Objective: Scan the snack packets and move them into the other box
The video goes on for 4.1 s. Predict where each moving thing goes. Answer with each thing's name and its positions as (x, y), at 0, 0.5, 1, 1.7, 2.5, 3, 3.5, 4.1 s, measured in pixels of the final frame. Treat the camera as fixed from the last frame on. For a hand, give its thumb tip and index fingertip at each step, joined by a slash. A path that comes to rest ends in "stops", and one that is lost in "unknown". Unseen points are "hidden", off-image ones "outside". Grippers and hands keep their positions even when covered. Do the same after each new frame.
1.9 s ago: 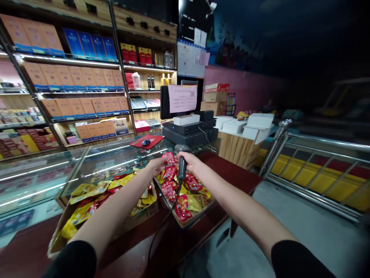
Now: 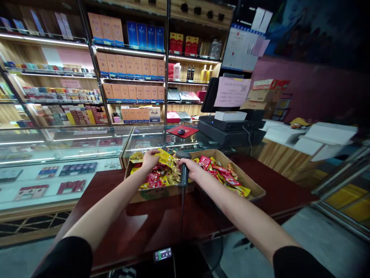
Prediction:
handheld barcode scanner: (184, 165) (180, 168) (180, 171) (175, 181) (175, 180) (186, 163) (228, 166) (203, 164)
yellow snack packet: (166, 158) (168, 168) (166, 159) (168, 156) (167, 155) (175, 156) hidden hidden
left hand: (162, 158)/(160, 153) (168, 164)/(165, 159) (167, 161)/(164, 160) (167, 157)/(164, 157) (166, 158)/(163, 156) (174, 159)/(171, 157) unknown
right hand: (178, 163)/(178, 161) (176, 170)/(173, 167) (171, 171)/(172, 169) (166, 179)/(168, 181) (167, 176)/(168, 178) (181, 157)/(180, 156) (223, 160)/(222, 160) (199, 159)/(199, 158)

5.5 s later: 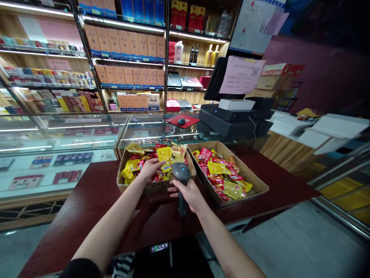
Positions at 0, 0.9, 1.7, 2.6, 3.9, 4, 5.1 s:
handheld barcode scanner: (182, 183) (171, 184) (182, 165) (224, 153) (170, 157) (170, 157) (177, 165)
yellow snack packet: (165, 156) (165, 155) (165, 157) (202, 150) (210, 163) stops
red snack packet: hidden hidden hidden hidden (155, 160) (155, 161) (164, 158)
left hand: (167, 162)/(166, 162) (164, 160)/(164, 159) (165, 161)/(164, 160) (206, 150)/(203, 149) (161, 160)/(158, 158) (161, 160)/(159, 159) (164, 165)/(161, 163)
right hand: (172, 180)/(174, 179) (162, 181)/(165, 188) (175, 164)/(174, 160) (219, 149)/(217, 148) (164, 156)/(164, 155) (164, 156)/(164, 155) (171, 167)/(170, 162)

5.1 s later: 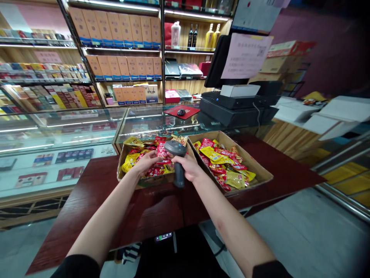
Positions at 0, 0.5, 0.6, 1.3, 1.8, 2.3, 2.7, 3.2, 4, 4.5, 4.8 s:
handheld barcode scanner: (177, 158) (182, 169) (180, 173) (171, 177) (176, 169) (204, 161) (227, 154) (243, 158) (183, 157) (184, 156) (179, 160)
red snack packet: (164, 151) (162, 149) (162, 148) (161, 146) (162, 146) (165, 153) (201, 145) (213, 156) (234, 177) stops
gold foil snack packet: hidden hidden hidden hidden hidden hidden hidden hidden (169, 149) (168, 154) (163, 159)
left hand: (164, 158)/(161, 156) (164, 156)/(163, 154) (163, 153)/(162, 152) (162, 151)/(162, 150) (162, 151)/(161, 150) (168, 154)/(167, 153) (207, 147)/(204, 146) (216, 154)/(214, 152) (174, 149)/(167, 146) (168, 154)/(165, 151) (164, 157)/(162, 153)
right hand: (171, 160)/(170, 155) (172, 167)/(172, 165) (169, 172)/(171, 171) (162, 176)/(165, 183) (168, 169)/(168, 166) unknown

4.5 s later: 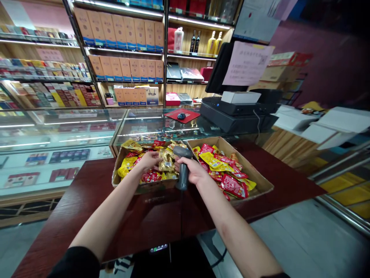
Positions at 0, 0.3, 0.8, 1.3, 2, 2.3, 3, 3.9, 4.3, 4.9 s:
handheld barcode scanner: (183, 163) (178, 166) (183, 180) (175, 187) (177, 186) (178, 164) hidden (200, 159) (187, 160) (180, 159)
gold foil snack packet: (166, 160) (161, 165) (162, 162) (161, 160) (162, 159) (163, 162) (213, 155) (237, 169) stops
pale gold snack packet: hidden hidden hidden hidden hidden hidden hidden (180, 164) (173, 157) (160, 152)
left hand: (166, 160)/(164, 156) (162, 163)/(160, 158) (164, 160)/(162, 156) (164, 160)/(162, 156) (163, 160)/(162, 155) (165, 158)/(163, 157) (214, 152)/(214, 150) (176, 158)/(175, 159) (176, 160)/(174, 159) (162, 149)/(159, 147)
right hand: (178, 162)/(177, 157) (172, 168)/(171, 162) (173, 179)/(173, 176) (164, 185)/(166, 191) (166, 183)/(166, 183) (171, 164)/(171, 159) unknown

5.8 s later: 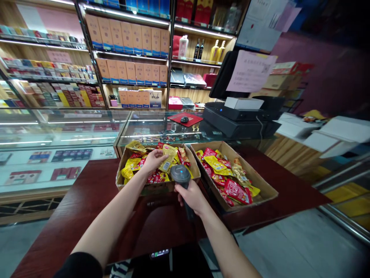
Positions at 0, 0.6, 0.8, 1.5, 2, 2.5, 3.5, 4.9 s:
handheld barcode scanner: (183, 185) (179, 186) (177, 186) (177, 186) (194, 177) (248, 165) (186, 161) (180, 191)
pale gold snack packet: (168, 158) (172, 157) (172, 158) (171, 159) (172, 159) (223, 162) (235, 173) (235, 173)
left hand: (170, 156)/(166, 152) (169, 155)/(168, 152) (169, 155)/(168, 153) (168, 155)/(168, 154) (170, 156)/(170, 155) (222, 154)/(217, 151) (169, 163)/(168, 158) (171, 159)/(169, 160)
right hand: (176, 186)/(177, 189) (172, 187)/(172, 190) (170, 187)/(170, 189) (170, 187)/(171, 193) (185, 176)/(184, 172) (240, 160)/(238, 156) (179, 157)/(180, 157) (171, 189)/(172, 192)

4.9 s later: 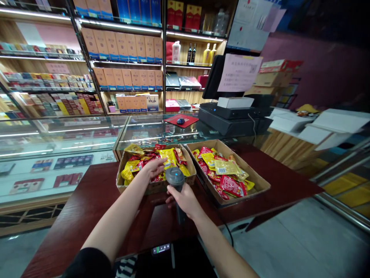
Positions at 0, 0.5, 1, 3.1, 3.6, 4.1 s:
handheld barcode scanner: (176, 188) (174, 187) (175, 187) (168, 160) (167, 161) (180, 179)
yellow snack packet: (168, 158) (168, 157) (168, 156) (214, 159) stops
red snack packet: hidden hidden hidden (156, 159) (156, 160) (170, 158)
left hand: (168, 159)/(166, 160) (167, 159)/(164, 159) (166, 158)/(165, 159) (152, 159)/(153, 159) (152, 159)/(154, 160) (169, 157)/(166, 159)
right hand: (167, 186)/(169, 189) (166, 187)/(169, 193) (166, 187)/(168, 194) (163, 156)/(164, 156) (162, 157)/(161, 157) (174, 175)/(173, 172)

